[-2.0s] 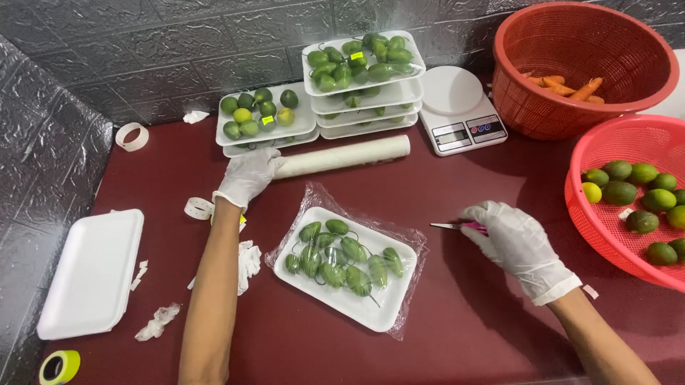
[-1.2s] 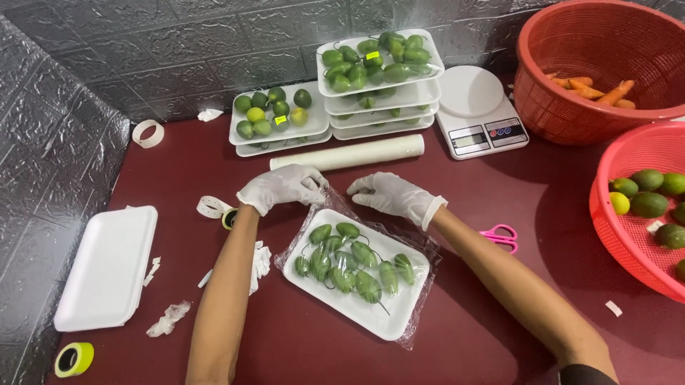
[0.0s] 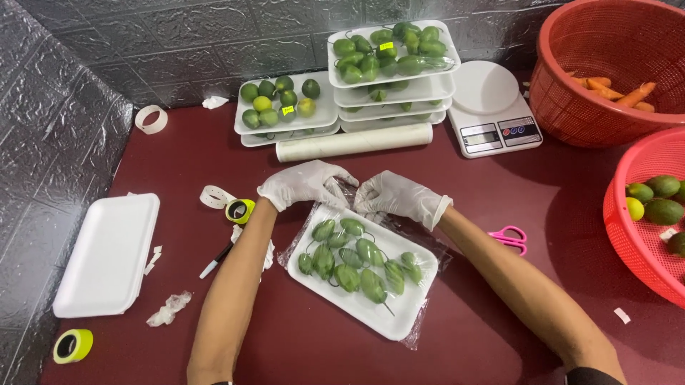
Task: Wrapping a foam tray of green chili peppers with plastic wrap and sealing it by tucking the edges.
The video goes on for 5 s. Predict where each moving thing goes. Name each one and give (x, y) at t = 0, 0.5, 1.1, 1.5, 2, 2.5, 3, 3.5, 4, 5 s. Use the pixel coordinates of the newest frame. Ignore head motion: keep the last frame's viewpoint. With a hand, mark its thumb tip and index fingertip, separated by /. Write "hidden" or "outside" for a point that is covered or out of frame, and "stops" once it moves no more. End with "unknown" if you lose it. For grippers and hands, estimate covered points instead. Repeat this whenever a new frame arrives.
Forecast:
foam tray of green chili peppers in plastic wrap: (362, 269) (364, 267) (368, 263) (370, 262) (369, 261) (365, 264) (361, 260) (360, 261) (354, 260) (348, 258)
left hand: (345, 212)/(355, 184) (348, 206)/(356, 181) (352, 205)/(362, 179) (350, 210)/(368, 175) (343, 211)/(361, 179) (354, 219)/(372, 186) (349, 213)/(367, 176) (358, 224)/(371, 188) (359, 218)/(382, 179) (373, 219)/(391, 176)
right hand: (357, 213)/(357, 208) (351, 216)/(356, 209) (352, 213)/(358, 207) (353, 215)/(358, 207) (366, 219)/(368, 214) (358, 221)/(366, 214) (366, 218)/(366, 200) (369, 220)/(371, 214) (364, 214)/(373, 211) (374, 210)/(382, 209)

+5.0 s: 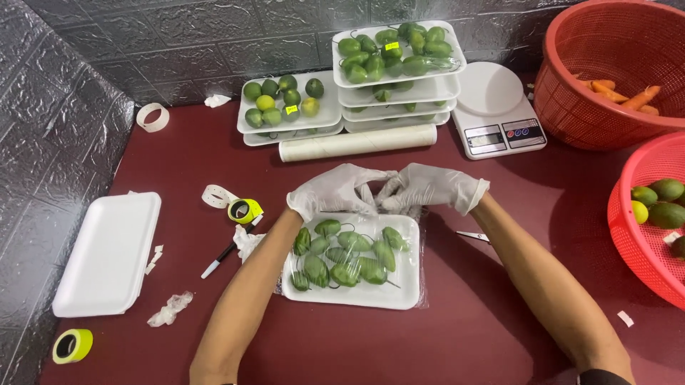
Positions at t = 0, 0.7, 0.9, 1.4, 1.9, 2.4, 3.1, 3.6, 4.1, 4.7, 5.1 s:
foam tray of green chili peppers in plastic wrap: (351, 259) (361, 255) stops
left hand: (377, 220)/(395, 177) (375, 211)/(388, 172) (375, 209)/(390, 175) (378, 208)/(391, 175) (378, 210)/(391, 172) (378, 210)/(392, 162) (379, 213)/(392, 183) (377, 207)/(382, 182) (367, 206)/(370, 178) (360, 204)/(370, 178) (368, 208)/(376, 190)
right hand: (378, 211)/(385, 210) (397, 209)/(404, 201) (396, 210)/(402, 204) (385, 211)/(384, 204) (383, 208)/(376, 187) (387, 213)/(378, 191) (394, 200)/(396, 193) (396, 218)/(384, 182) (381, 212)/(371, 180) (377, 212)/(366, 174) (378, 213)/(366, 174)

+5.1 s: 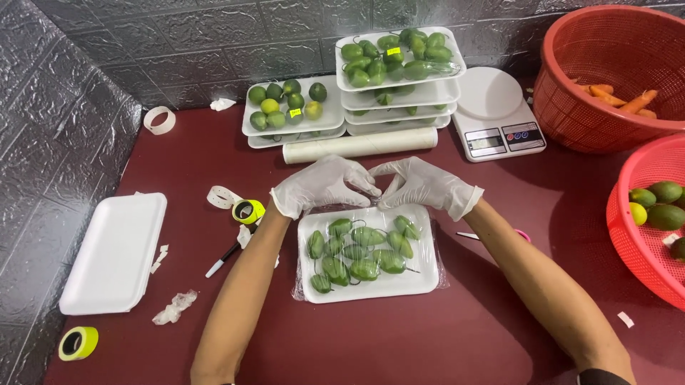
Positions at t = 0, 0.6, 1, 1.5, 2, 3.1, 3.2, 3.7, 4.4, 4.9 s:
left hand: (371, 208)/(378, 192) (367, 215)/(371, 201) (369, 220)/(373, 202) (325, 195)/(340, 175) (354, 212)/(365, 196) (336, 204)/(336, 198) (336, 202)/(336, 197) (331, 211)/(334, 203) (335, 219)/(349, 211) (356, 215)/(353, 212)
right hand: (380, 214)/(369, 176) (381, 213)/(376, 190) (382, 221)/(376, 207) (378, 222)/(368, 195) (378, 226)/(365, 191) (381, 212)/(381, 207) (381, 212)/(383, 208) (376, 211)/(379, 207) (372, 216)/(376, 212) (374, 214)/(376, 207)

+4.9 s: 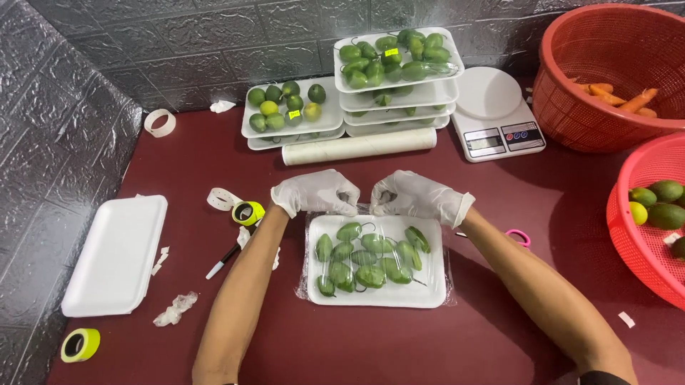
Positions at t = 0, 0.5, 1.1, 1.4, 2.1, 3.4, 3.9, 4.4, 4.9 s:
foam tray of green chili peppers in plastic wrap: (376, 260) (375, 258) (361, 263) (362, 261) (348, 245) (347, 248) (354, 253) (362, 255) (360, 250)
left hand: (355, 216)/(352, 213) (356, 219)/(358, 215) (365, 217)/(365, 216) (368, 215)/(365, 213) (355, 198)/(354, 197) (383, 178)/(382, 176) (377, 174)/(377, 171) (381, 184)/(379, 179) (373, 177)/(372, 175)
right hand: (373, 215)/(375, 207) (388, 218)/(390, 210) (395, 219)/(394, 212) (393, 213)/(393, 204) (387, 203)/(387, 189) (375, 199)/(381, 189) (377, 194)/(381, 187) (380, 192)/(385, 173) (383, 194)/(389, 187)

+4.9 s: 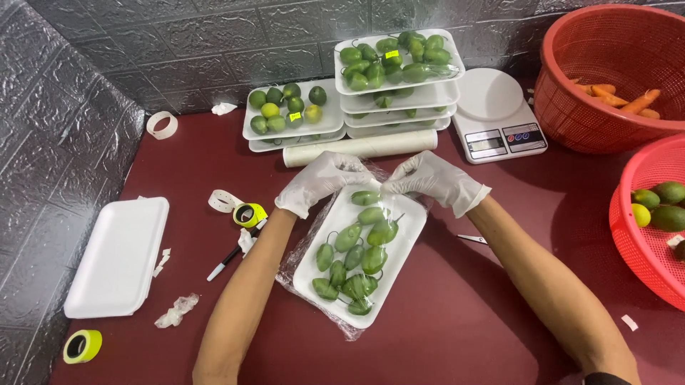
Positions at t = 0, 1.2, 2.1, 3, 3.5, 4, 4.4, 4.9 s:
foam tray of green chili peppers in plastic wrap: (360, 251) (354, 244) (352, 234) (362, 234) (340, 186) (327, 183) (334, 194) (328, 192)
left hand: (373, 179)/(372, 177) (363, 174)/(363, 169) (356, 166)/(354, 162) (357, 169)/(356, 167) (293, 144)/(292, 143) (265, 179)/(274, 175) (295, 196)/(295, 196) (291, 195)/(292, 196)
right hand: (383, 195)/(389, 188) (388, 190)/(393, 181) (383, 173)/(392, 168) (379, 175)/(383, 153) (397, 138)/(382, 172) (383, 159)/(387, 159) (389, 149)/(393, 155) (389, 155)/(396, 144)

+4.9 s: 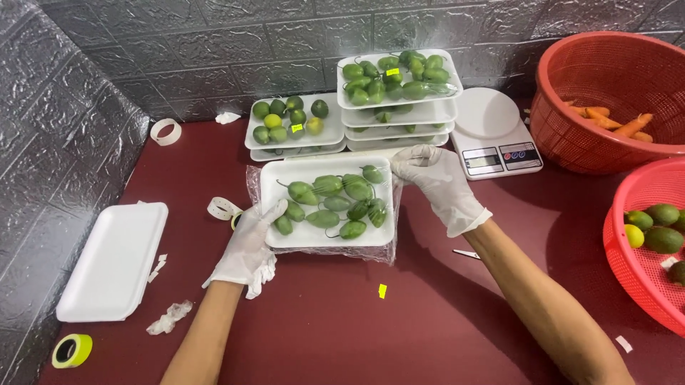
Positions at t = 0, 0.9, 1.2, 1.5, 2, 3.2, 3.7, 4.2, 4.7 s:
foam tray of green chili peppers in plastic wrap: (326, 202) (324, 192) (324, 194) (325, 193) (324, 193) (307, 183) (320, 191) (335, 212) (326, 193)
left hand: (290, 204)/(291, 205) (285, 201)/(286, 206) (288, 203)/(287, 206) (285, 202)/(286, 205) (285, 199)/(285, 201) (269, 190)/(268, 199) (282, 200)/(282, 204) (302, 207)/(301, 211) (285, 205)/(286, 214)
right hand: (387, 168)/(394, 158) (377, 173)/(385, 176) (381, 176)/(390, 181) (378, 173)/(390, 174) (379, 173)/(389, 166) (371, 198)/(371, 193) (384, 165)/(380, 166) (391, 166)/(397, 176) (386, 164)/(383, 176)

